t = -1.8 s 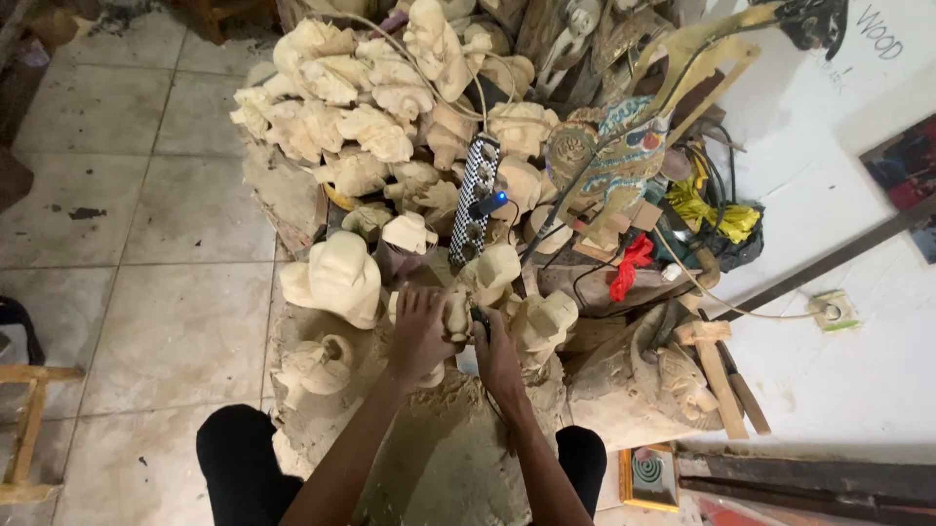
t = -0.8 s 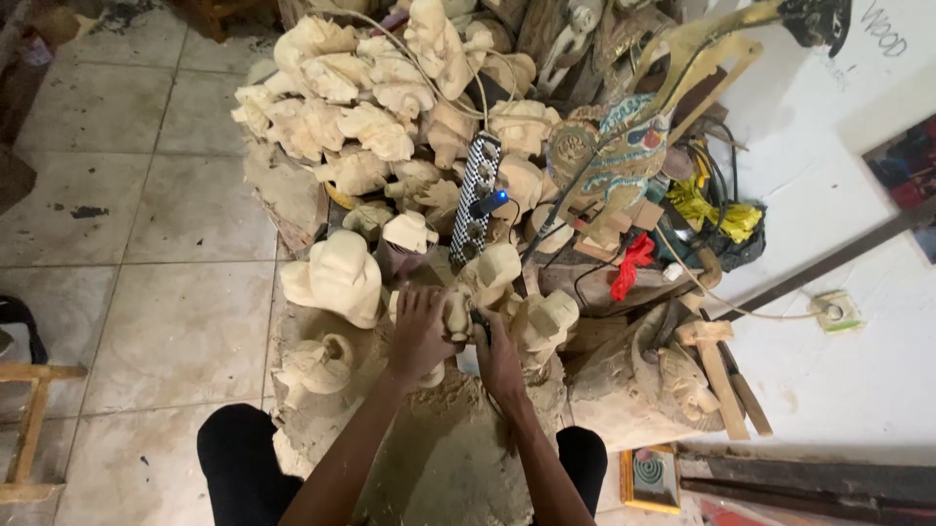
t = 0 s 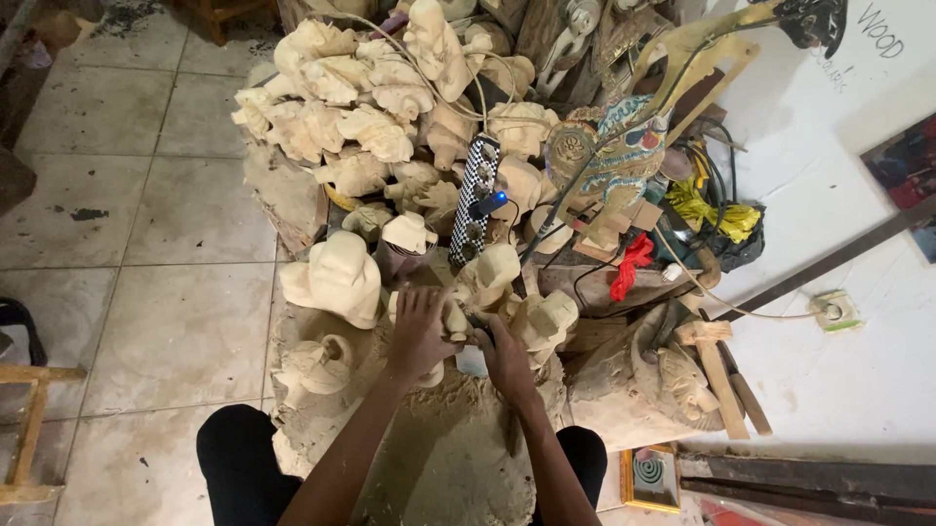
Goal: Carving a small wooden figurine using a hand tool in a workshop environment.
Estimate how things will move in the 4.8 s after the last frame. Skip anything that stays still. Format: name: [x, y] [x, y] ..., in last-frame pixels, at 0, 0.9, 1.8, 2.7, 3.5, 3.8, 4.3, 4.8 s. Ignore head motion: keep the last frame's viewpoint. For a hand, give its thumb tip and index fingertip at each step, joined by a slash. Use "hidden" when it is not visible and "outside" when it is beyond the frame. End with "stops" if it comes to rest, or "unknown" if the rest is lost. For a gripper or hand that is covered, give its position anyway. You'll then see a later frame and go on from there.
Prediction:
left hand: [461, 340]/[453, 286] [461, 340]/[452, 286] [465, 342]/[455, 287] [466, 341]/[456, 288] [452, 344]/[452, 292] [441, 352]/[447, 303] [456, 349]/[442, 301] [455, 351]/[441, 302]

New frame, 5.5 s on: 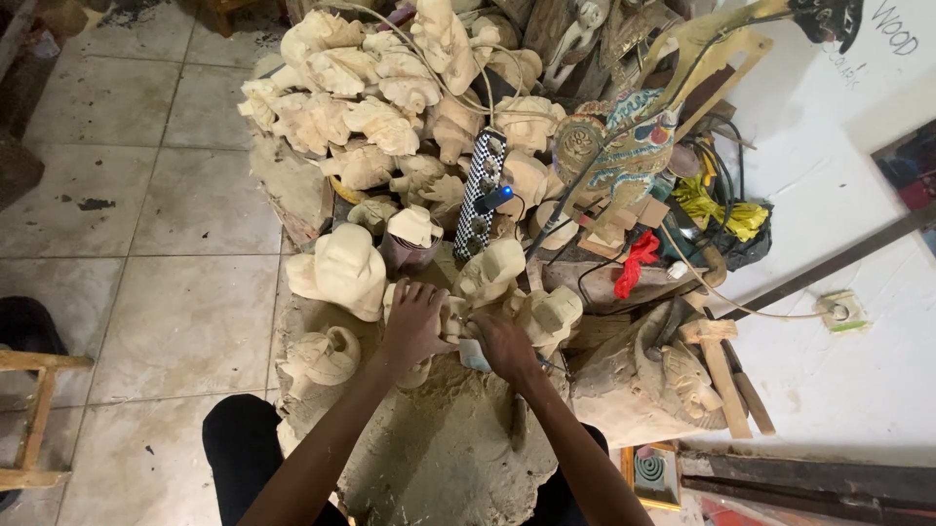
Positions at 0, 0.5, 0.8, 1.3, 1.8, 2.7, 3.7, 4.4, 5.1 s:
dark-handled carving tool: [469, 324] [469, 331] [471, 340] [470, 344] [469, 344] [474, 341] [474, 340] stops

